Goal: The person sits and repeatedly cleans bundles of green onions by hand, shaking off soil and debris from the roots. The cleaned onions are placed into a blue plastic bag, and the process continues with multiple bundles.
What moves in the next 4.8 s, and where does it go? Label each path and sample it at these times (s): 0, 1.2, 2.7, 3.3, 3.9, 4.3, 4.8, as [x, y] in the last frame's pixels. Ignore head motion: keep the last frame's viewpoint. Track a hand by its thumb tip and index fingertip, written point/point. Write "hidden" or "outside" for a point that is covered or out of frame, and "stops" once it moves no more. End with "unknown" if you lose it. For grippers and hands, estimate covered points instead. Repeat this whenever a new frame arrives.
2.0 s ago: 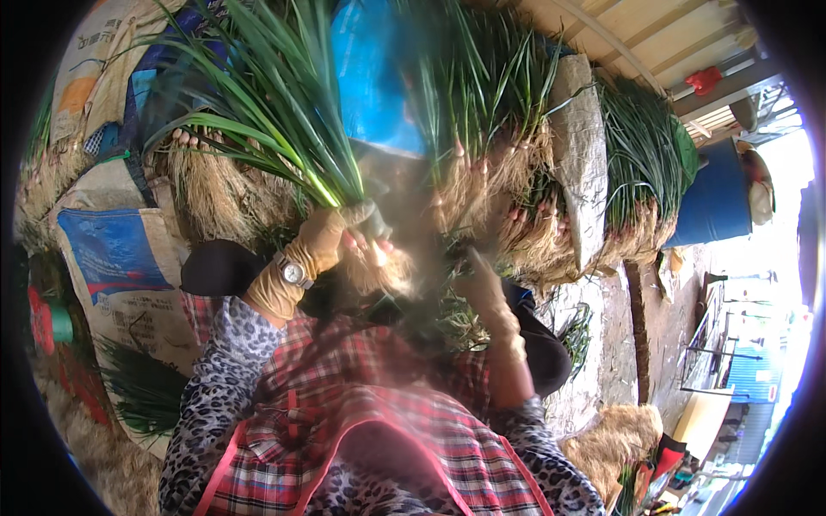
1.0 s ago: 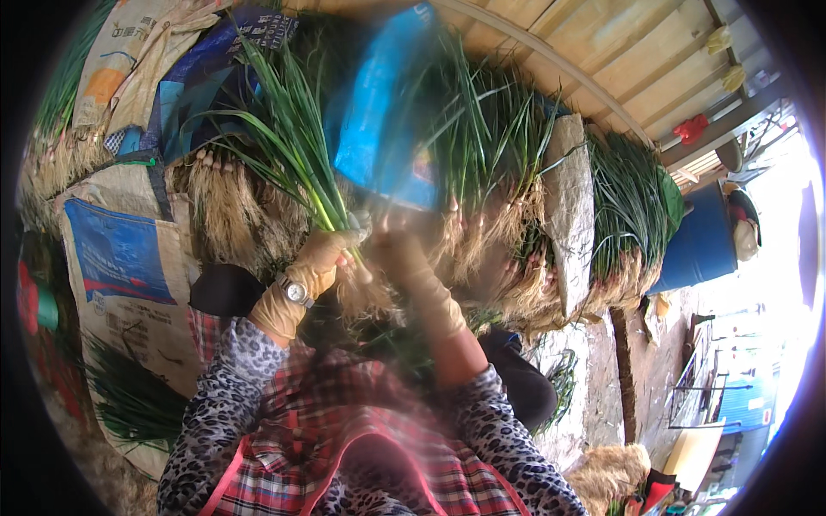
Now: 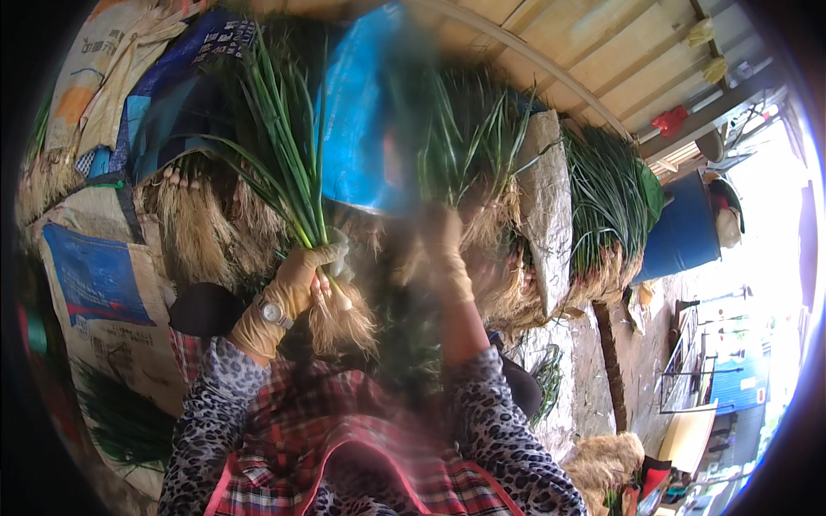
large bunch of green onions: [299, 200] [265, 210] [277, 219] [245, 216] [245, 211] [225, 206] [271, 215]
left hand: [338, 247]/[340, 244] [310, 281]/[318, 266] [320, 253]/[321, 255] [301, 251]/[308, 261] [292, 258]/[300, 263] [287, 260]/[289, 243] [317, 267]/[319, 271]
right hand: [426, 210]/[428, 212] [407, 195]/[439, 175] [342, 268]/[336, 245] [305, 255]/[299, 220] [292, 233]/[279, 214] [375, 249]/[376, 236] [321, 265]/[318, 248]

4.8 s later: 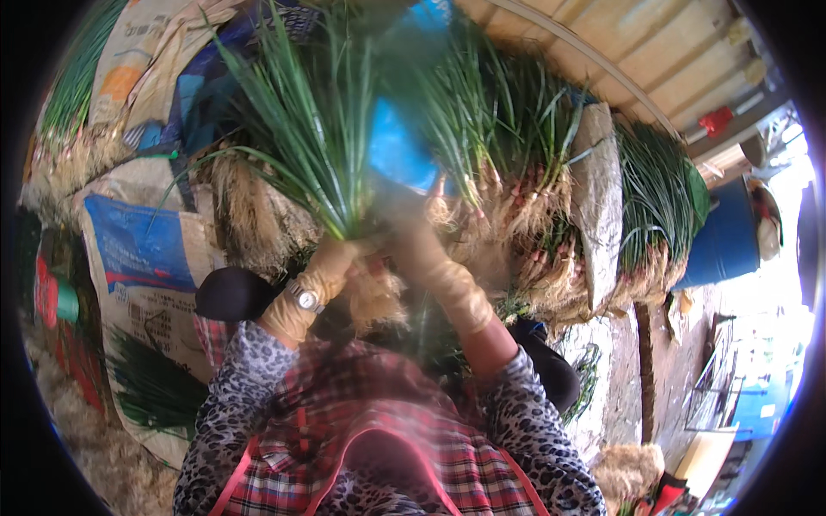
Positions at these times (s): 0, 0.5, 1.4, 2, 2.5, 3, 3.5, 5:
large bunch of green onions: [333, 187] [344, 187] [343, 189] [331, 198] [327, 189] [307, 174] [333, 194] [337, 189]
left hand: [376, 240]/[377, 245] [383, 243]/[384, 239] [373, 245]/[378, 241] [369, 248]/[376, 255] [367, 236]/[373, 245] [344, 222]/[344, 218] [369, 235]/[381, 244] [378, 239]/[377, 239]
right hand: [380, 240]/[377, 224] [480, 210]/[481, 202] [420, 282]/[412, 272] [371, 236]/[362, 208] [403, 246]/[392, 233] [450, 263]/[448, 258] [406, 266]/[399, 252] [448, 247]/[445, 240]

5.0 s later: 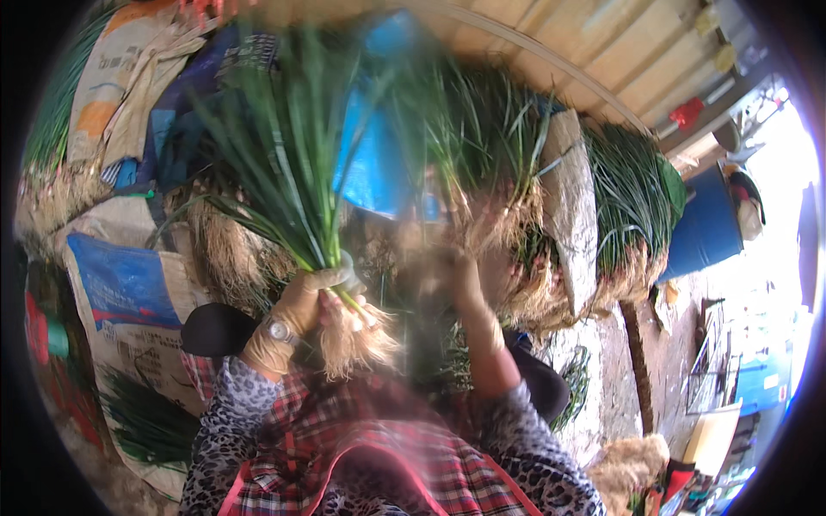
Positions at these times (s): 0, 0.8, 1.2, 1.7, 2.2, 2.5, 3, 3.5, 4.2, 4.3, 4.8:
large bunch of green onions: [307, 219] [312, 225] [305, 223] [306, 203] [315, 212] [315, 216] [297, 226] [278, 208] [314, 214] [307, 214] [310, 220]
left hand: [351, 266]/[351, 265] [344, 269]/[351, 279] [346, 273]/[349, 272] [347, 265]/[341, 264] [349, 261]/[355, 257] [346, 274]/[351, 279] [336, 266]/[349, 271] [314, 262]/[326, 261] [337, 258]/[347, 258] [339, 261]/[358, 259] [334, 276]/[359, 257]
right hand: [423, 266]/[419, 258] [351, 223]/[357, 210] [393, 294]/[381, 287] [461, 191]/[466, 182] [416, 237]/[410, 228] [393, 297]/[385, 295] [413, 256]/[404, 257] [403, 276]/[402, 270] [361, 269]/[356, 255] [385, 265]/[377, 253] [415, 233]/[414, 234]

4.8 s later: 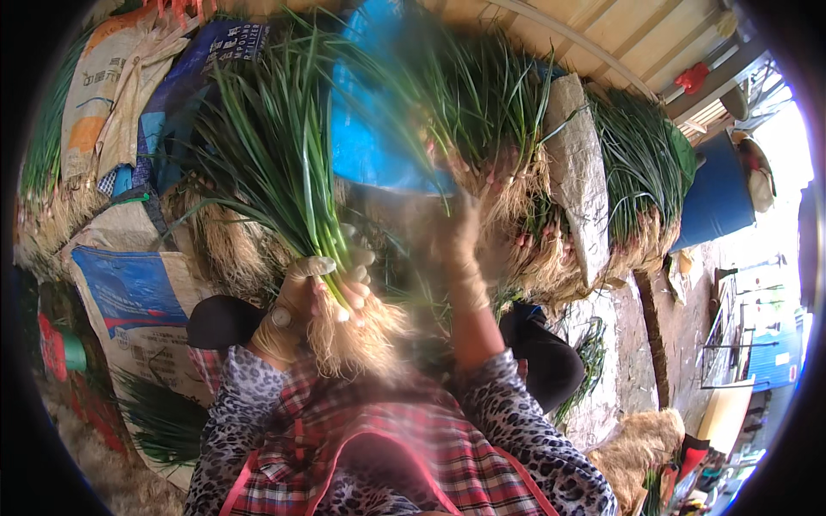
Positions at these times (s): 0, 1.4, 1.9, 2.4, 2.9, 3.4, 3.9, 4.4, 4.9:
large bunch of green onions: [303, 206] [298, 208] [295, 195] [315, 194] [314, 197] [304, 204] [292, 200] [299, 202] [316, 203]
left hand: [332, 262]/[358, 240] [330, 258]/[340, 244] [339, 254]/[348, 237] [349, 252]/[365, 230] [347, 253]/[358, 237] [337, 253]/[363, 248] [312, 255]/[321, 240] [323, 256]/[340, 243] [352, 254]/[361, 256]
right hand: [419, 211]/[418, 212] [386, 243]/[386, 236] [453, 174]/[451, 171] [437, 181]/[438, 182] [421, 162]/[421, 161] [354, 216]/[357, 218] [368, 187]/[367, 173] [412, 285]/[404, 261] [328, 129]/[321, 128]

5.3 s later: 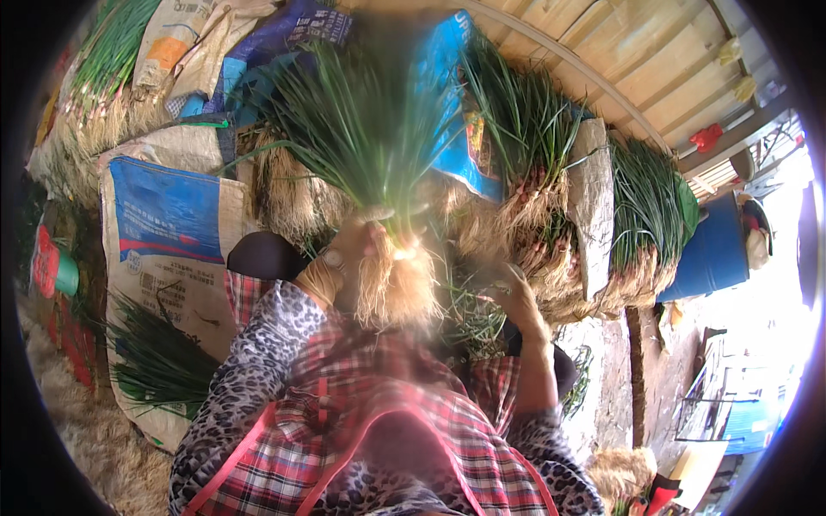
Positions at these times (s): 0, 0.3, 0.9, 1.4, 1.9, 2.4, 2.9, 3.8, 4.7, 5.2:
large bunch of green onions: [374, 174] [437, 166] outside outside outside outside [379, 69] [171, 372] [195, 299] [195, 299]
left hand: [397, 209]/[420, 202] [484, 184]/[494, 175] [575, 9]/[580, 24] outside/[577, 11] outside/[569, 7] outside [449, 85]/[480, 126] [235, 349]/[245, 347] [191, 356]/[175, 353] [217, 250]/[214, 249]
right hand: [504, 289]/[509, 265] [528, 246]/[515, 210] [584, 228]/[595, 196] [544, 235]/[545, 213] [595, 192]/[594, 176] [586, 160]/[593, 140] [572, 160]/[578, 105] [452, 168]/[441, 151] [479, 248]/[472, 238] [516, 272]/[513, 248]

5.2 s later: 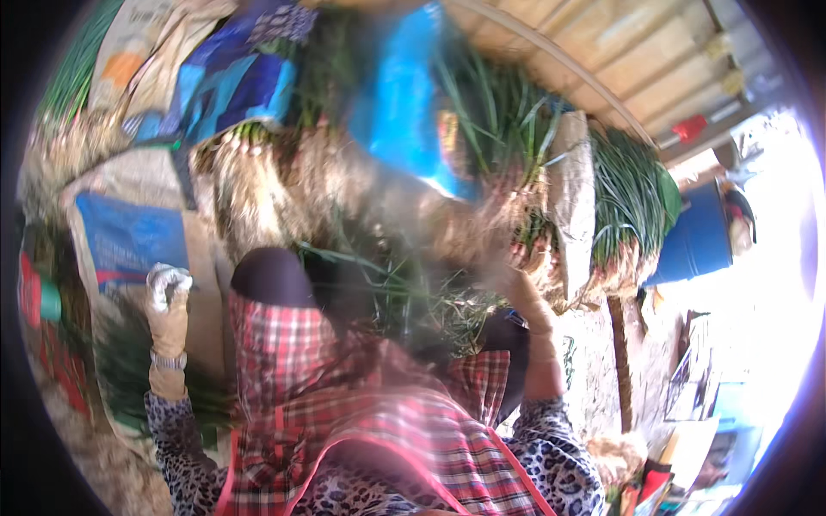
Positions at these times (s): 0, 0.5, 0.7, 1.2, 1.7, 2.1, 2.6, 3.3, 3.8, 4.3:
light blue plastic bag: [407, 110] [407, 110] [408, 102] [411, 131] [397, 142] [402, 151] stops
loose bundle of untrimmed green onions: [512, 142] [516, 143] [514, 145] [516, 135] [491, 156] stops
small bunch of green onions: hidden hidden hidden hidden [344, 218] [351, 211] [364, 197] [399, 264] [409, 269] [395, 253]
left hand: [185, 282]/[182, 281] [401, 236]/[437, 192] [373, 158]/[397, 138] [391, 213]/[393, 189] [370, 276]/[383, 232] [395, 268]/[399, 242] [374, 221]/[403, 227] [395, 277]/[403, 275] [400, 297]/[419, 300] [398, 289]/[406, 300]
right hand: [493, 286]/[489, 261] [478, 183]/[517, 161] [481, 181]/[523, 163] [527, 168]/[529, 138] [484, 210]/[482, 204] [427, 270]/[426, 267] [440, 279]/[441, 271] [456, 292]/[446, 285] [430, 253]/[427, 250] [409, 281]/[410, 268]

